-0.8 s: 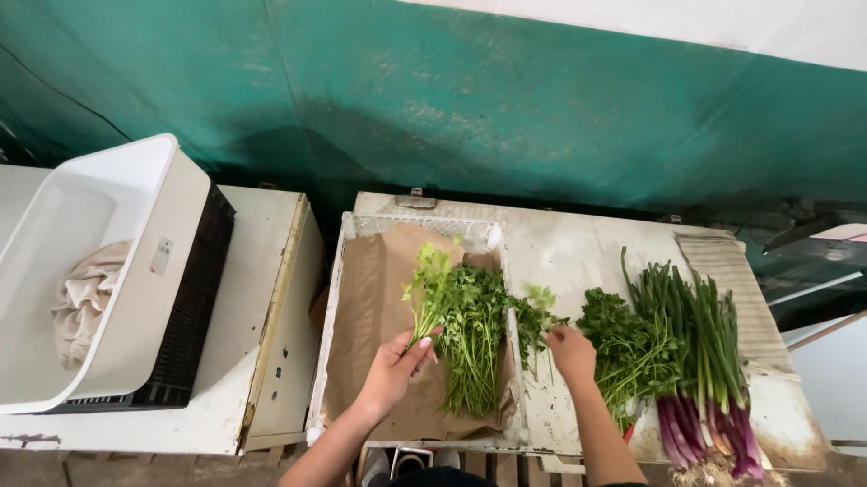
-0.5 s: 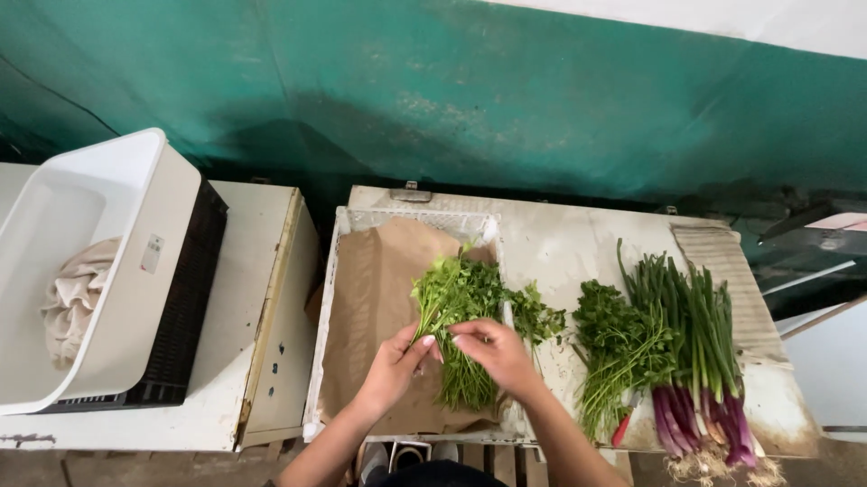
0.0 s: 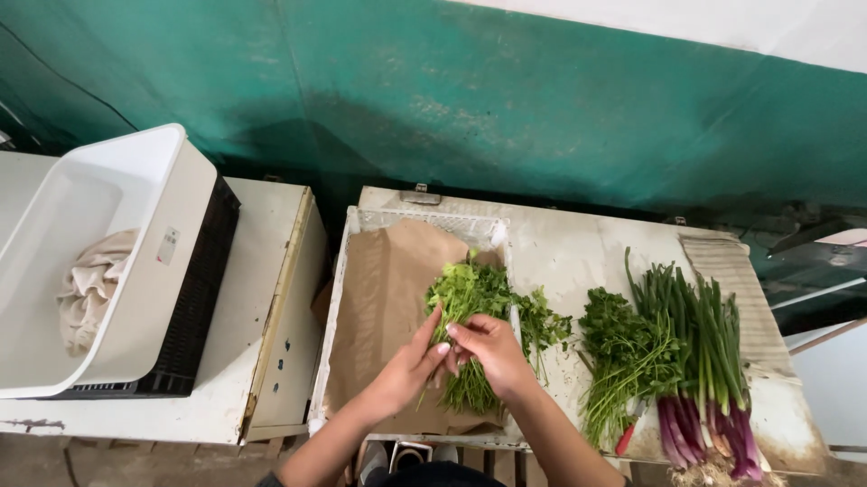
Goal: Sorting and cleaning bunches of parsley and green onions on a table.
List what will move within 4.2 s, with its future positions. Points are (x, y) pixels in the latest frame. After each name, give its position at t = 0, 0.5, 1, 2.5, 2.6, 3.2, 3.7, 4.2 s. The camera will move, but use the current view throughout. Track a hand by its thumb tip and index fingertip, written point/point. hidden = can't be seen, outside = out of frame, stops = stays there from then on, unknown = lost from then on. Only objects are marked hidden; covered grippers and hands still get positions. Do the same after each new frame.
small bunch of light green parsley: (454, 306) (457, 291) (439, 264) (456, 266) (455, 266) (451, 264) (449, 271) (454, 275)
left hand: (445, 348)/(438, 305) (463, 312)/(479, 321) (461, 281)/(476, 290) (469, 294)/(483, 306) (469, 302)/(482, 311) (468, 302)/(479, 313) (463, 291)/(477, 304) (461, 291)/(478, 304)
right hand: (453, 328)/(451, 337) (468, 290)/(468, 287) (485, 300)/(488, 295) (484, 299)/(499, 298) (489, 293)/(504, 292) (489, 299)/(493, 286) (468, 308)/(482, 306) (469, 313)/(486, 305)

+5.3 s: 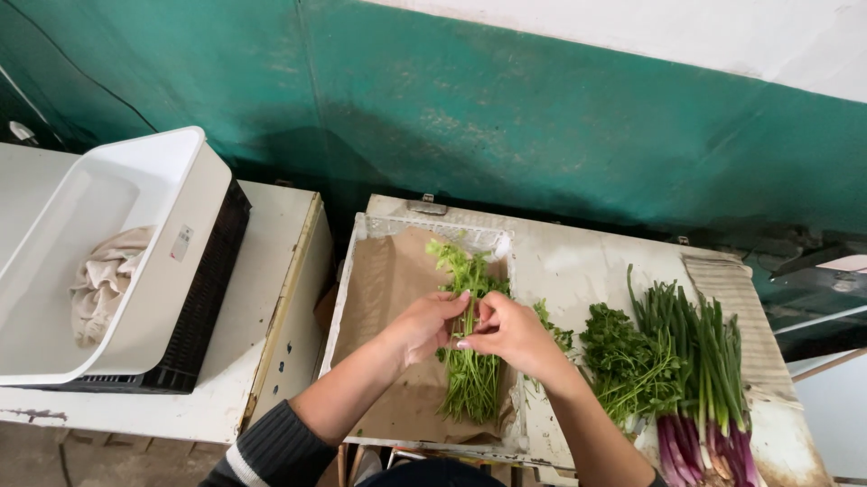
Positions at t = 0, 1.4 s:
small bunch of light green parsley: (465, 281) (445, 271)
right hand: (465, 339)/(484, 324) (447, 336)/(461, 328)

